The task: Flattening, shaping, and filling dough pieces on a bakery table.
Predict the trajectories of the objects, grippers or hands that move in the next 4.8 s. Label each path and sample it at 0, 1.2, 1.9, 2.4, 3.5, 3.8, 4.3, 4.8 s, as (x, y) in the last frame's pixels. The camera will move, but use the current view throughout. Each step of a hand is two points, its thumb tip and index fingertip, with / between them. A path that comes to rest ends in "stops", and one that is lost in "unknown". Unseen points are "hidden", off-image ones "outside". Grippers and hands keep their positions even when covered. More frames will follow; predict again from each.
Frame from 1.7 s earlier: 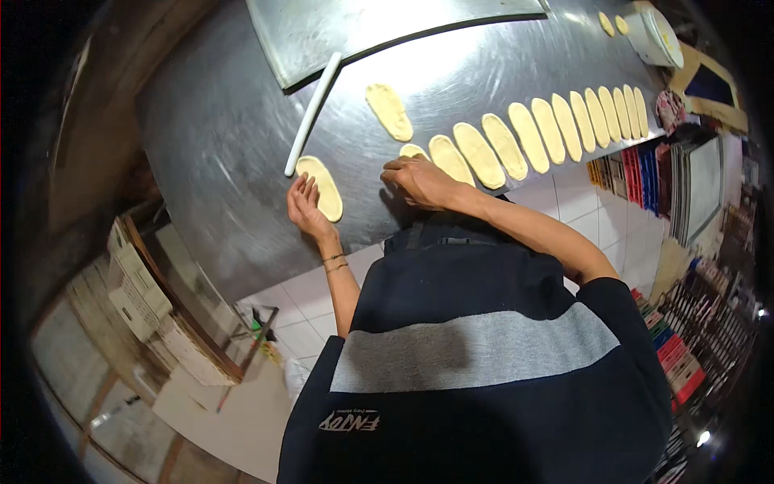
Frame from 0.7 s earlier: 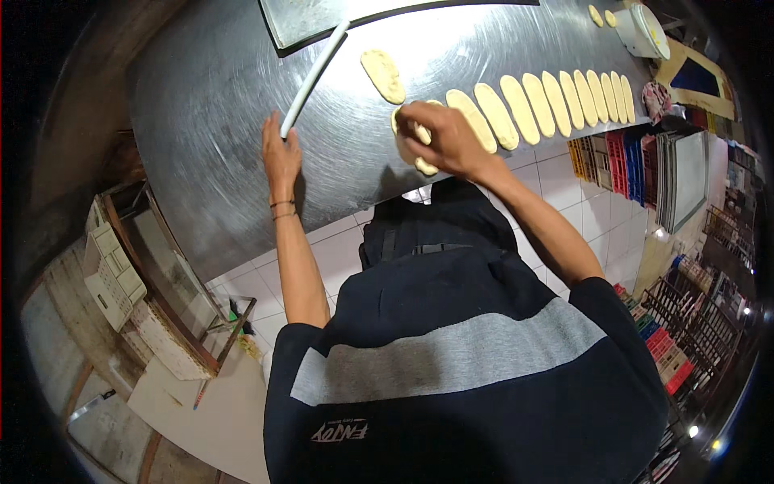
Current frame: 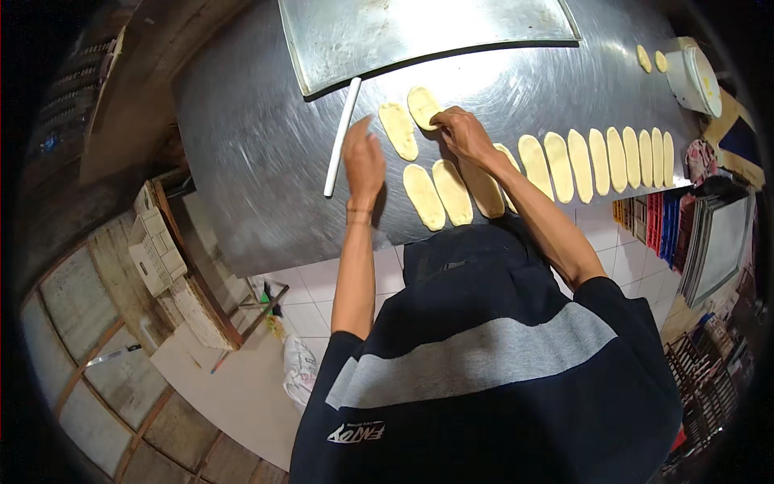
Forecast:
white rolling pin: (341, 136) (354, 145) (340, 145) (305, 198) (342, 196) (310, 190) (308, 200) (292, 207)
yellow dough piece: hidden outside (488, 61) (436, 69) (386, 171) (338, 172) (342, 183) (335, 187)
yellow dough piece: hidden outside (442, 42) (427, 43) (348, 211) (313, 191) (315, 198) (309, 187)
left hand: (374, 138)/(369, 119) (362, 142)/(348, 126) (348, 145)/(338, 129) (311, 194)/(298, 189) (352, 202)/(348, 191) (321, 181)/(312, 177) (320, 187)/(317, 188) (301, 205)/(295, 198)
right hand: (441, 129)/(433, 122) outside (498, 52)/(495, 43) (416, 43)/(430, 51) (384, 182)/(385, 170) (332, 174)/(339, 150) (343, 181)/(342, 144) (334, 186)/(339, 146)

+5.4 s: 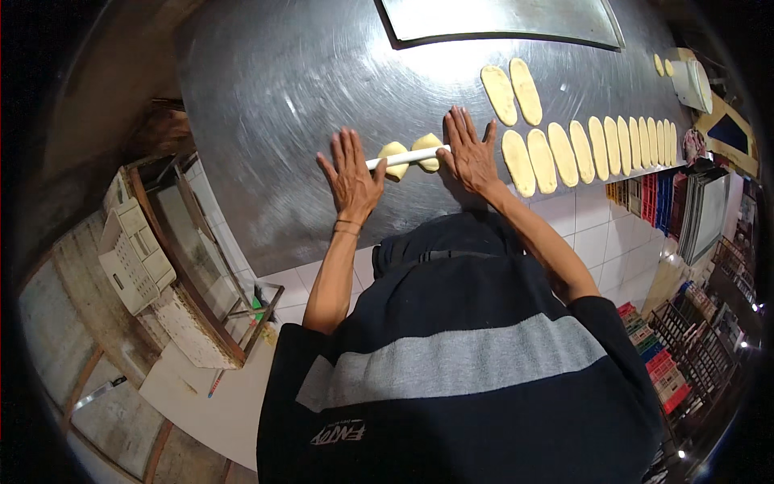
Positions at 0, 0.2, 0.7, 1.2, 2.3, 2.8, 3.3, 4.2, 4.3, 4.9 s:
white rolling pin: (409, 156) (400, 121) (397, 109) (406, 141) (371, 131) (428, 99) (447, 92) (472, 96) stops
yellow dough piece: (428, 151) (428, 151) (428, 151) (428, 151) (426, 136) (536, 116) (585, 77) (549, 85) (549, 86) (553, 91)
yellow dough piece: (393, 161) (393, 161) (393, 161) (393, 161) (393, 161) (393, 161) (393, 161) (393, 161) (393, 161) (388, 141)
left hand: (380, 158)/(353, 130) (355, 95)/(327, 75) (349, 78)/(320, 60) (369, 138)/(349, 117) (361, 180)/(351, 176) (431, 134)/(412, 123) (458, 102)/(442, 81) (537, 51)/(524, 41) (532, 50)/(520, 38) (343, 204)/(343, 194)
right hand: (440, 145)/(443, 114) (430, 82)/(428, 54) (431, 69)/(434, 40) (443, 135)/(444, 111) (450, 173)/(450, 150) (539, 150)/(539, 138) (586, 98)/(585, 77) (558, 126)/(552, 117) (557, 128)/(550, 119) (402, 187)/(390, 176)

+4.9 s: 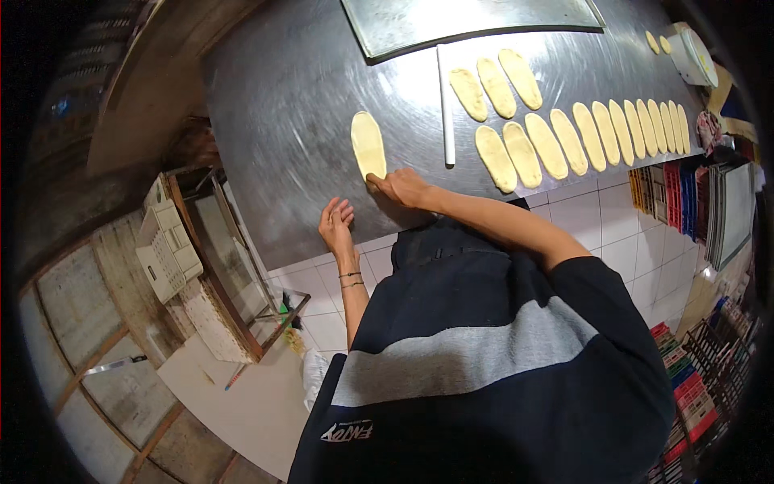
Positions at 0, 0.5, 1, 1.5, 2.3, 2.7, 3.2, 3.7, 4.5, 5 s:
white rolling pin: (445, 105) (445, 105) (445, 105) (445, 105) (445, 105) (445, 105) (441, 88) (335, 132) (337, 151) (335, 134)
yellow dough piece: (369, 148) (451, 110) (573, 69) (546, 66) (537, 69) (541, 72) (540, 76) (542, 70) stops
yellow dough piece: hidden hidden hidden hidden hidden hidden hidden hidden outside (453, 104)
yellow dough piece: hidden hidden hidden hidden hidden hidden hidden hidden outside (432, 83)
left hand: (335, 205)/(337, 197) (368, 170)/(371, 160) (449, 91)/(448, 83) (545, 61)/(541, 50) (531, 43)/(523, 46) (543, 66)/(540, 56) (461, 82)/(439, 63) (381, 138)/(371, 143) (385, 133)/(367, 146) (380, 125)/(371, 132)
right hand: (387, 189)/(376, 179) (474, 146)/(471, 133) (587, 88)/(583, 68) (562, 92)/(555, 81) (560, 92)/(554, 82) (558, 93)/(551, 83) (568, 119)/(559, 107) (550, 55)/(534, 47) outside (470, 105)/(440, 70)

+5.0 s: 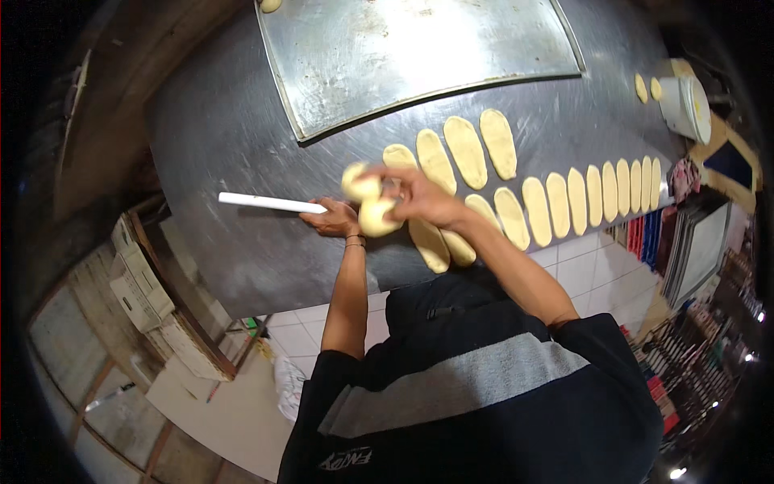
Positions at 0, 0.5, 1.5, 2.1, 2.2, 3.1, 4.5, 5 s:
white rolling pin: (276, 203) (353, 198) (290, 227) (294, 226) (288, 237) (319, 272) (318, 233) (321, 231)
yellow dough piece: (379, 217) (416, 238) (380, 243) (363, 227) (363, 219) stops
yellow dough piece: (360, 181) (373, 232) (331, 237) (325, 238) stops
left hand: (318, 199)/(309, 203) (359, 226)/(354, 216) (328, 240)/(323, 230) (319, 239)/(313, 232) (315, 249)/(311, 240) (313, 268)/(307, 256) (309, 208)/(290, 183) (311, 218)/(289, 197)
right hand: (396, 217)/(368, 169) (410, 252)/(400, 221) (374, 262)/(367, 238) (361, 230)/(358, 196) (380, 223)/(374, 191) (366, 232)/(347, 210) (365, 207)/(362, 179) (370, 213)/(374, 185)

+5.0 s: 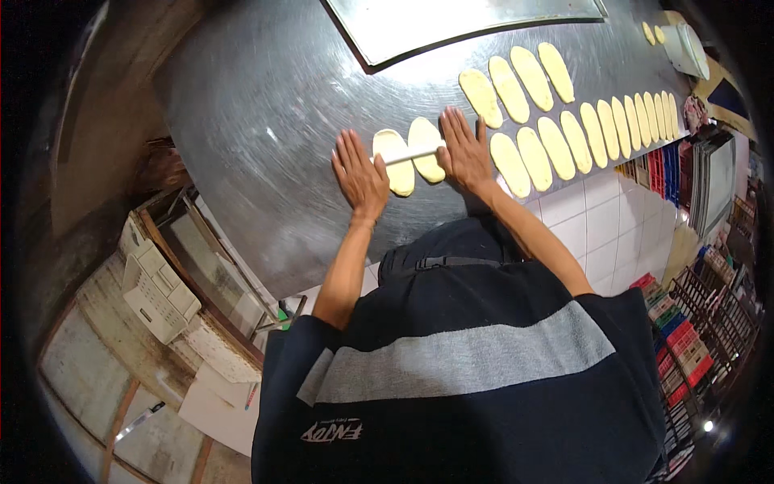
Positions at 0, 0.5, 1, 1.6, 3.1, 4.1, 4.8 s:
white rolling pin: (409, 152) (410, 166) (439, 213) (376, 106) (385, 111) stops
yellow dough piece: (427, 149) (427, 149) (427, 149) (424, 147) (571, 61) (577, 70) (577, 70)
yellow dough piece: (393, 162) (393, 162) (393, 162) (393, 162) (393, 162) (393, 162) (400, 138)
left hand: (378, 154)/(352, 132) (366, 133)/(347, 120) (421, 227)/(399, 212) (357, 153)/(346, 138) (578, 62)/(565, 52) (454, 138)/(453, 132) (359, 205)/(357, 191)
right hand: (442, 143)/(445, 114) (432, 116)/(430, 92) (473, 215)/(474, 188) (445, 183)/(441, 173) (590, 83)/(583, 73) (523, 159)/(510, 143) (430, 147)/(423, 144)

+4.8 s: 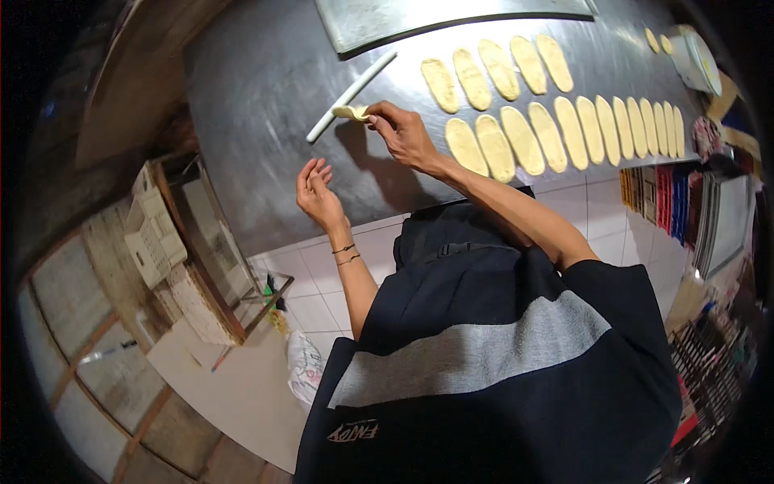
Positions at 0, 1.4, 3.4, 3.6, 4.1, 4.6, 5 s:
white rolling pin: (351, 94) (351, 94) (352, 89) (354, 89) (354, 89) (304, 182) (341, 153)
yellow dough piece: (352, 114) (573, 52) (578, 58) stops
yellow dough ball: hidden hidden hidden outside (445, 73) (360, 155) (367, 150)
yellow dough ball: hidden hidden hidden outside (457, 81) (381, 158) (415, 141)
left hand: (311, 171)/(314, 160) (554, 46)/(563, 38) (352, 99)/(333, 89) (354, 101)/(335, 88) (361, 95)/(343, 80) (309, 176)/(306, 172) (352, 149)/(350, 139)
right hand: (373, 121)/(369, 118) (589, 76)/(579, 68) outside outside (449, 75)/(453, 73) (387, 167)/(369, 134) (412, 138)/(411, 111)

